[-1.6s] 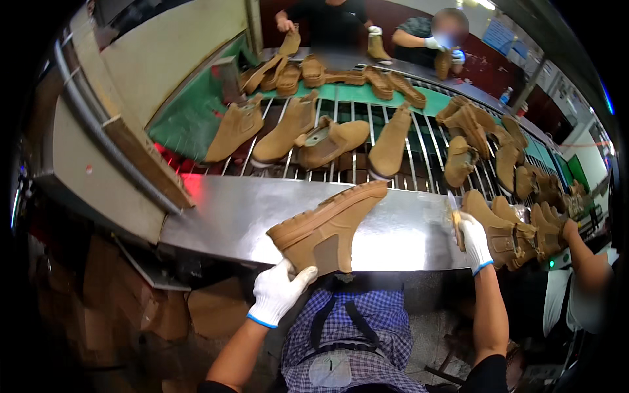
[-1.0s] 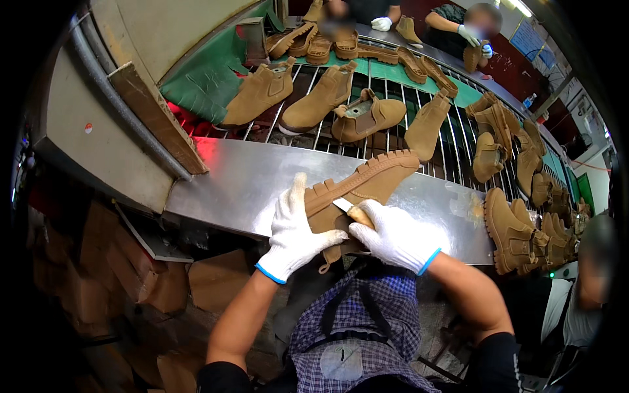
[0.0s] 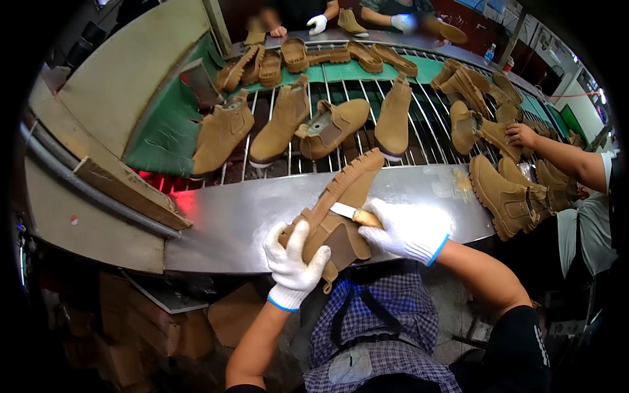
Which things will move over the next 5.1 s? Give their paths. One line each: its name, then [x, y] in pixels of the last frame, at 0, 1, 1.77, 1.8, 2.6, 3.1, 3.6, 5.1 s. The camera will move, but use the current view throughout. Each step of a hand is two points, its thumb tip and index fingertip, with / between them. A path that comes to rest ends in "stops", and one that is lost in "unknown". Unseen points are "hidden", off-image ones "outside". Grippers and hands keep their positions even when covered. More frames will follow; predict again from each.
tan boot with lugged sole: [334, 216] [323, 211] [325, 214] [321, 217] [321, 205] [325, 210] [356, 169] [440, 112]
knife with wooden handle: [360, 216] [346, 198] [371, 200] [369, 204] [355, 219] [452, 197] stops
left hand: [325, 249]/[304, 225] [319, 232]/[306, 194] [345, 211]/[317, 172] [343, 212]/[314, 174] [335, 233]/[317, 173] [324, 259]/[285, 245] [391, 178]/[359, 142] [383, 370]/[406, 357]
right hand: [363, 230]/[370, 215] [348, 213]/[358, 200] [365, 211]/[374, 202] [364, 213]/[375, 203] [355, 230]/[363, 218] [367, 193]/[362, 154] [407, 119]/[389, 101] [443, 132]/[446, 127]

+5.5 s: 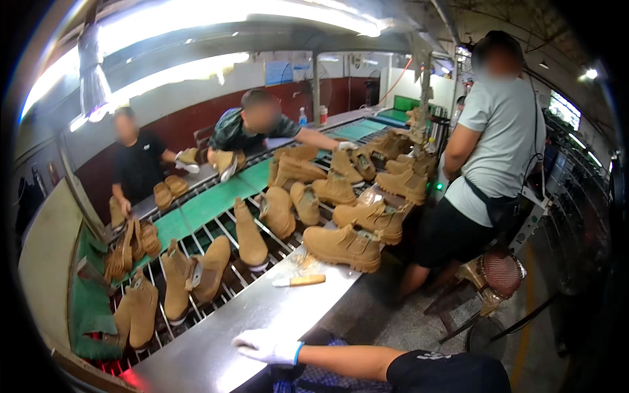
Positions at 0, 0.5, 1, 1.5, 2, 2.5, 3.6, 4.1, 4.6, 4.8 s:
tan suede boot upper: [305, 203] [305, 203] [305, 203] [305, 203] [305, 203] [305, 203] [305, 203] [317, 193] [306, 168] [283, 234]
brown rubber sole: hidden hidden [136, 237] [136, 237] [124, 226] [135, 238] [153, 351] stops
brown rubber sole: [150, 239] [150, 239] [150, 239] [152, 227] [161, 217] [167, 220] [211, 324] [207, 322] [209, 327] [204, 330]
left hand: outside outside [132, 279]/[125, 272] [147, 266]/[133, 253] [130, 234]/[120, 229] [146, 263]/[129, 246] [239, 369]/[218, 358] [244, 371]/[230, 367] [246, 372]/[229, 365] [243, 379]/[222, 371]
right hand: [241, 351]/[237, 342] [253, 340]/[247, 333] [184, 235]/[181, 225] [172, 251]/[161, 235] [177, 230]/[177, 226] [184, 241]/[181, 229] [319, 202]/[338, 189] [321, 194]/[332, 190] [330, 172]/[339, 158] [324, 263]/[323, 241]

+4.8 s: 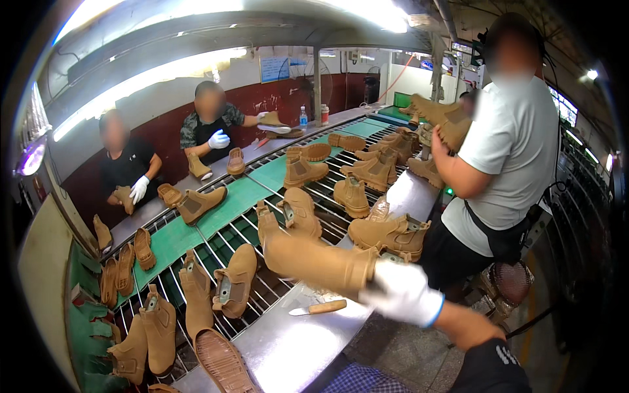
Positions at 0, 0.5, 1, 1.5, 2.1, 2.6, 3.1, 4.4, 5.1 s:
tan suede boot upper: [319, 263] [324, 306] [329, 306] [329, 306] [329, 306] [329, 306] [329, 306] [317, 327] [391, 379]
tan suede boot upper: [269, 226] [269, 226] [284, 239] [260, 209] outside outside stops
brown rubber sole: [163, 389] [163, 389] [163, 389] [163, 389] outside outside stops
brown rubber sole: [223, 364] [226, 377] [233, 373] [240, 373] [245, 377] [245, 377] [222, 387] [263, 392] [344, 384]
left hand: outside outside outside outside outside outside outside [240, 349]/[213, 348] outside/[348, 365]
right hand: [364, 292]/[363, 267] [358, 318]/[361, 302] [278, 232]/[297, 217] [259, 205]/[267, 187] outside [206, 362]/[179, 344] [409, 281]/[416, 258] [356, 326]/[333, 344] [399, 347]/[367, 372]

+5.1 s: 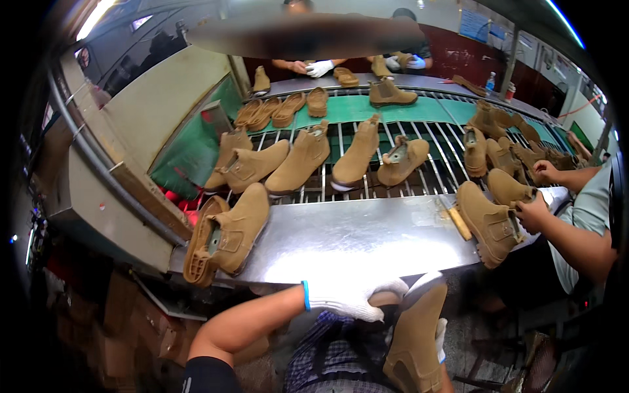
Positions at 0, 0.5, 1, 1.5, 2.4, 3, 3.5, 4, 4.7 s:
tan suede boot upper: [416, 339] [410, 349] [402, 349] [406, 346] [417, 337] [387, 310] [362, 321] [340, 279] [365, 237]
brown rubber sole: [385, 303] [388, 298] [388, 302] [398, 301] [393, 315] [363, 264] [364, 254] [365, 240] [414, 227]
left hand: [380, 318]/[404, 290] [399, 260]/[418, 271] [407, 268]/[423, 274] [415, 275]/[428, 281] [428, 283]/[438, 291] [372, 232]/[397, 239] [345, 250]/[353, 245] [281, 288]/[303, 279] [327, 304]/[314, 242]
right hand: [445, 318]/[401, 319] [421, 343]/[401, 338] [417, 351]/[393, 350] [417, 350]/[393, 354] [422, 349]/[397, 354] [400, 310]/[378, 317] [356, 261]/[361, 240] [441, 282]/[427, 226] [441, 232]/[402, 191]

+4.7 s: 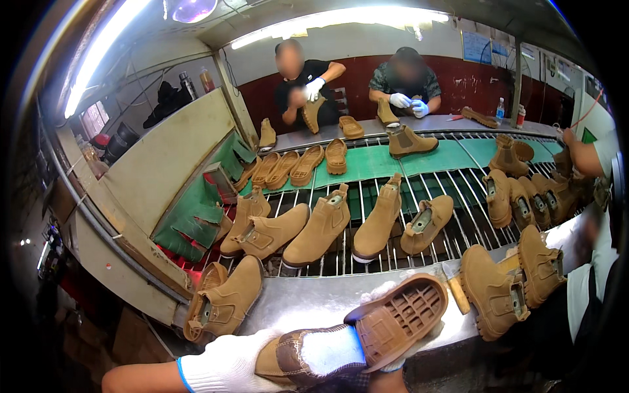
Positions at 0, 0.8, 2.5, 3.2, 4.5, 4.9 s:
tan suede boot upper: [310, 359] [346, 348] outside outside outside outside
brown rubber sole: [398, 319] [384, 342] outside outside outside outside
left hand: [292, 391]/[289, 335] [340, 379]/[328, 321] outside outside/[342, 386] outside/[340, 386] outside/[364, 386]
right hand: [423, 328]/[389, 280] [388, 378]/[386, 309] outside outside outside outside

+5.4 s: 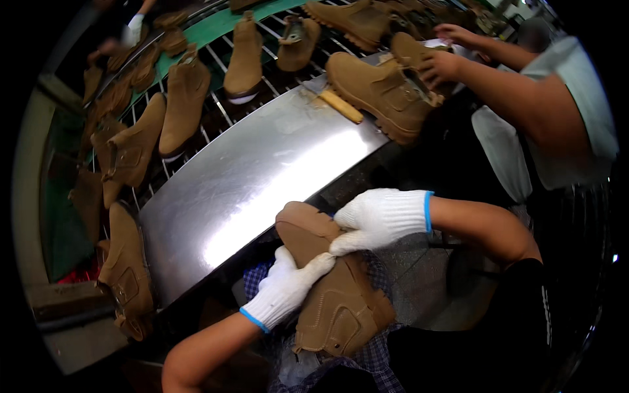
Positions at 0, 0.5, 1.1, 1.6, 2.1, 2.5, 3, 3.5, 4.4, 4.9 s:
knife with wooden handle: [337, 103] [337, 103] [337, 103] [355, 104] [244, 220] [243, 206] [231, 198] [253, 203] [238, 289] [225, 234]
tan suede boot upper: [329, 285] [328, 289] [322, 289] [270, 210] [259, 198] [255, 183] [243, 171] [257, 175] [195, 246] [200, 258]
brown rubber sole: [356, 270] [347, 267] [335, 252] [252, 191] [244, 175] [243, 160] [236, 154] [249, 157] [175, 216] [189, 225]
left hand: [331, 258]/[294, 255] [338, 300]/[300, 257] [315, 285]/[295, 241] [272, 235]/[259, 246] [231, 233]/[195, 186] [236, 219]/[205, 178] [230, 214]/[198, 181] [237, 223]/[200, 187] [170, 278]/[130, 227] [213, 283]/[165, 254]
right hand: [333, 248]/[355, 235] [342, 289]/[374, 266] [323, 262]/[340, 252] [362, 121]/[362, 106] [265, 236]/[275, 210] [253, 221]/[248, 193] [236, 207]/[225, 189] [267, 220]/[249, 192] [247, 286]/[218, 267] [238, 250]/[229, 223]

